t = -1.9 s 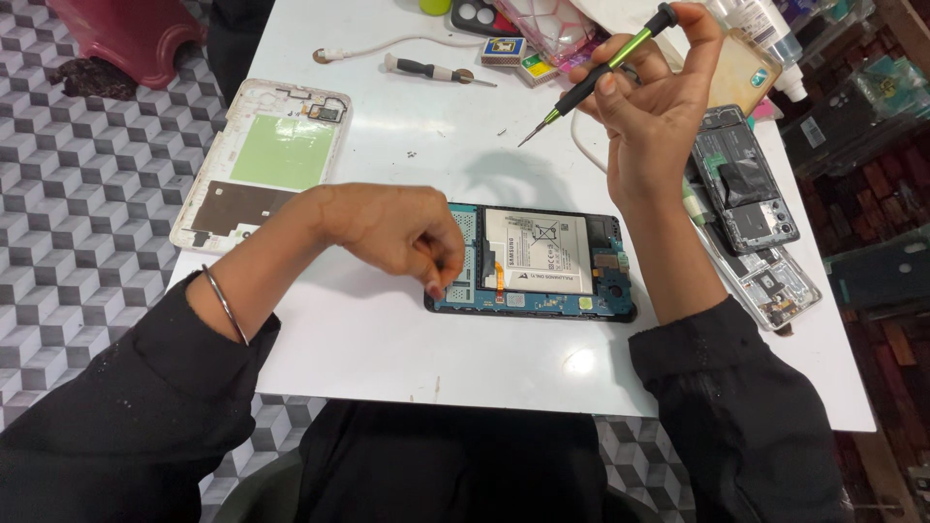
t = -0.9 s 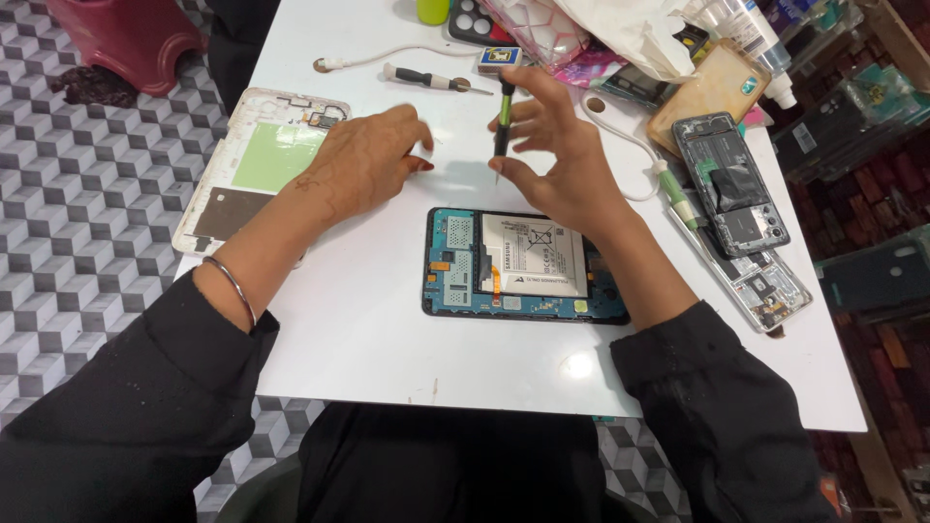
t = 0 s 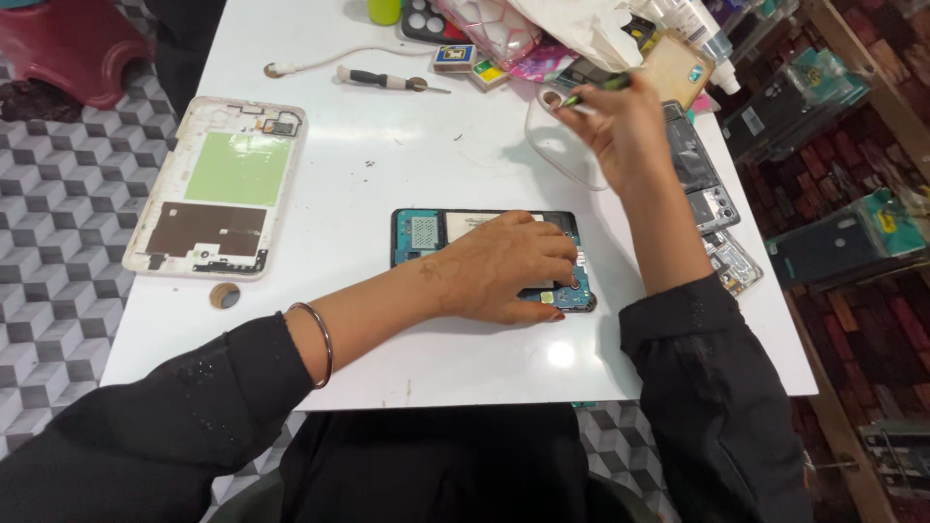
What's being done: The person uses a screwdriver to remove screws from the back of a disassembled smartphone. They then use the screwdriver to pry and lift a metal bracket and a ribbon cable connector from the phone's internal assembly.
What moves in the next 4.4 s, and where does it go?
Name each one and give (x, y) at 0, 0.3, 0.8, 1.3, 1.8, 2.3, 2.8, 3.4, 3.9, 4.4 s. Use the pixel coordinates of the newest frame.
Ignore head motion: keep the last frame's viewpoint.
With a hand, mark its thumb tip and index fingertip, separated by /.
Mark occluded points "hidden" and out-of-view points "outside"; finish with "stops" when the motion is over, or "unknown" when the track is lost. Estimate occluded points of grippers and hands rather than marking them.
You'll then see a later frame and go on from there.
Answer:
green and black screwdriver: (593, 93) (635, 132) (639, 190) (640, 189) (637, 190) (630, 192) (614, 208) (618, 202) stops
right hand: (588, 87)/(600, 67) (603, 148)/(680, 103) (598, 221)/(696, 141) (597, 216)/(693, 139) (595, 215)/(690, 139) (588, 223)/(681, 144) (583, 235)/(659, 165) (595, 220)/(668, 158) (600, 225)/(663, 163) (610, 219)/(668, 158)

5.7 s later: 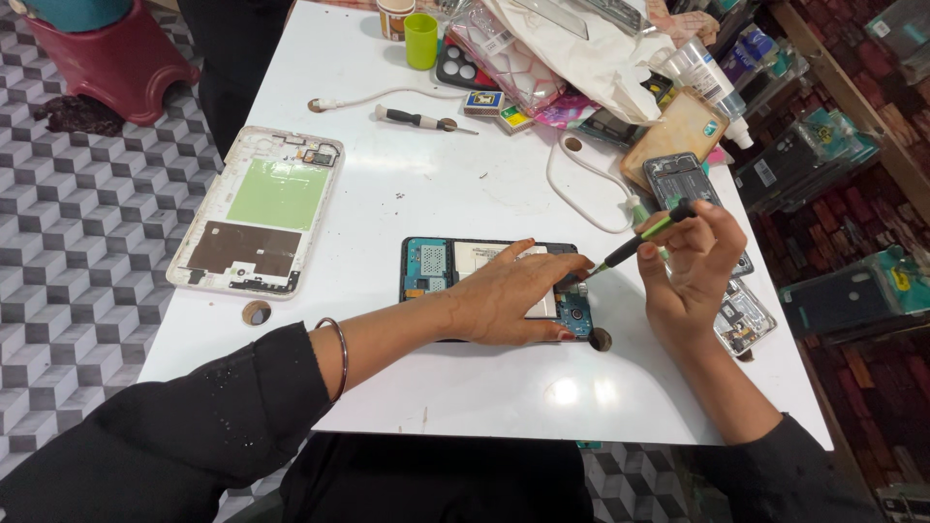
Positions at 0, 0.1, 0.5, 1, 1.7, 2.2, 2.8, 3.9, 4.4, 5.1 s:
left hand: (567, 342)/(588, 264) (566, 343)/(586, 265) (563, 344)/(586, 276) (563, 342)/(585, 278) (564, 342)/(586, 278) (565, 342)/(587, 277) (562, 341)/(587, 275) (564, 344)/(587, 278) (562, 343)/(578, 300) (561, 342)/(573, 304)
right hand: (643, 244)/(695, 214) (645, 244)/(694, 211) (631, 250)/(688, 211) (643, 253)/(690, 207) (636, 249)/(688, 208) (638, 247)/(689, 205) (641, 244)/(694, 203) (622, 261)/(687, 220) (611, 264)/(678, 212) (633, 245)/(697, 198)

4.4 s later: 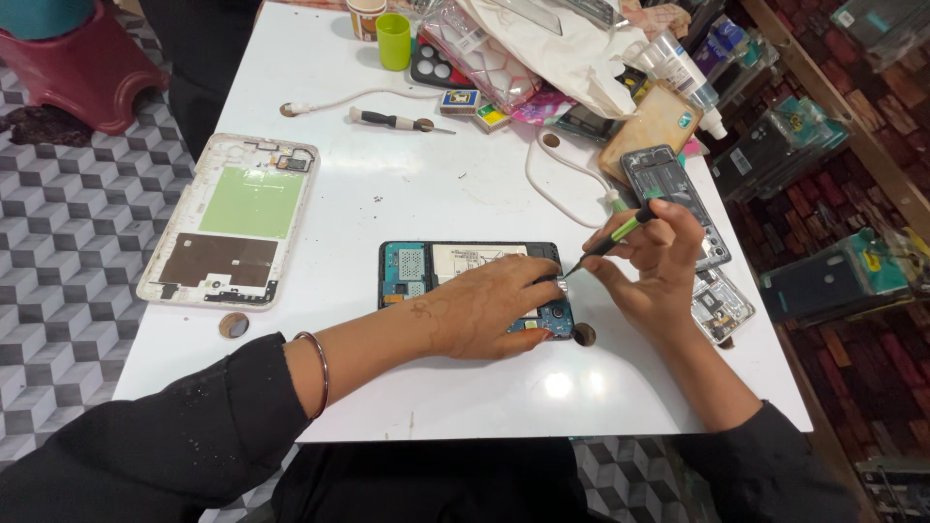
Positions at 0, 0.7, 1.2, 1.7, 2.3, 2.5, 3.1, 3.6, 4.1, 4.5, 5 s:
green and black screwdriver: (610, 240) (622, 230) (625, 223) (642, 216) (661, 214) (656, 214) (658, 214) (652, 219) (652, 219) (652, 223) (644, 224)
opened phone with blue circuit board and white battery: (475, 292) (475, 290) (471, 290) (472, 290) (462, 290) (460, 288) (459, 291) (452, 294) stops
left hand: (542, 341)/(557, 297) (540, 341)/(552, 301) (549, 302)/(554, 277) (553, 288)/(562, 270) (535, 285)/(560, 276) (537, 294)/(567, 277) (525, 291)/(557, 276) (525, 259)/(531, 250) (512, 235)/(514, 231) (436, 226)/(432, 227) (376, 188)/(382, 201)
right hand: (588, 260)/(650, 205) (609, 240)/(669, 191) (615, 232)/(682, 181) (631, 220)/(706, 178) (648, 215)/(728, 179) (645, 216)/(724, 178) (647, 215)/(725, 179) (639, 220)/(715, 184) (637, 224)/(709, 184) (637, 226)/(709, 186) (630, 228)/(699, 185)

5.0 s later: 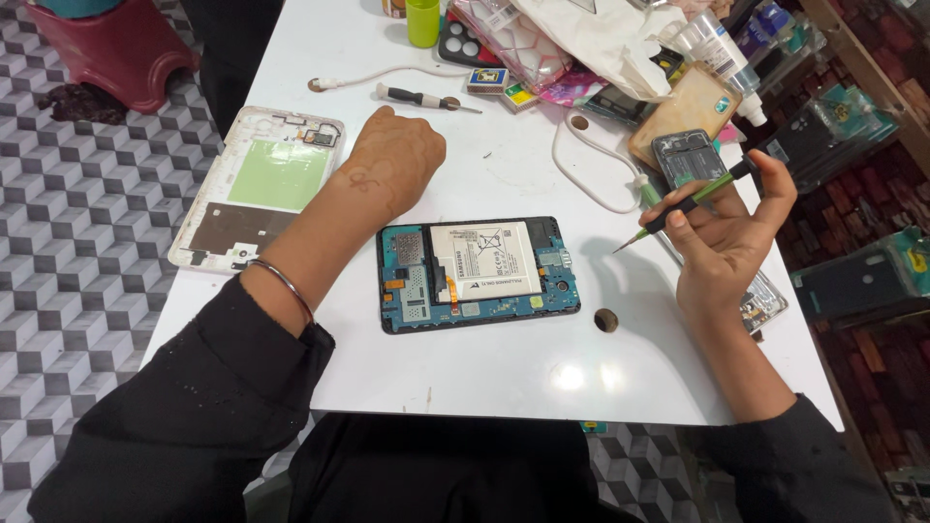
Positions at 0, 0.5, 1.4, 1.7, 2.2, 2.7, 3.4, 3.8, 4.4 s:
green and black screwdriver: (686, 205) (682, 201) (650, 204) (656, 200) (644, 207) (644, 205) (666, 195) stops
left hand: (408, 161)/(415, 175) (413, 160)/(422, 163) (523, 289)/(541, 254) (531, 287)/(559, 264) (540, 331)/(556, 268) (549, 323)/(564, 276) (547, 318)/(578, 263) (546, 317)/(574, 265) (557, 312)/(583, 257)
right hand: (670, 208)/(750, 164) (663, 203)/(741, 159) (621, 226)/(699, 150) (624, 221)/(718, 144) (611, 233)/(694, 156) (610, 235)/(691, 156) (631, 216)/(729, 145) (626, 216)/(729, 148) (625, 218)/(728, 141)

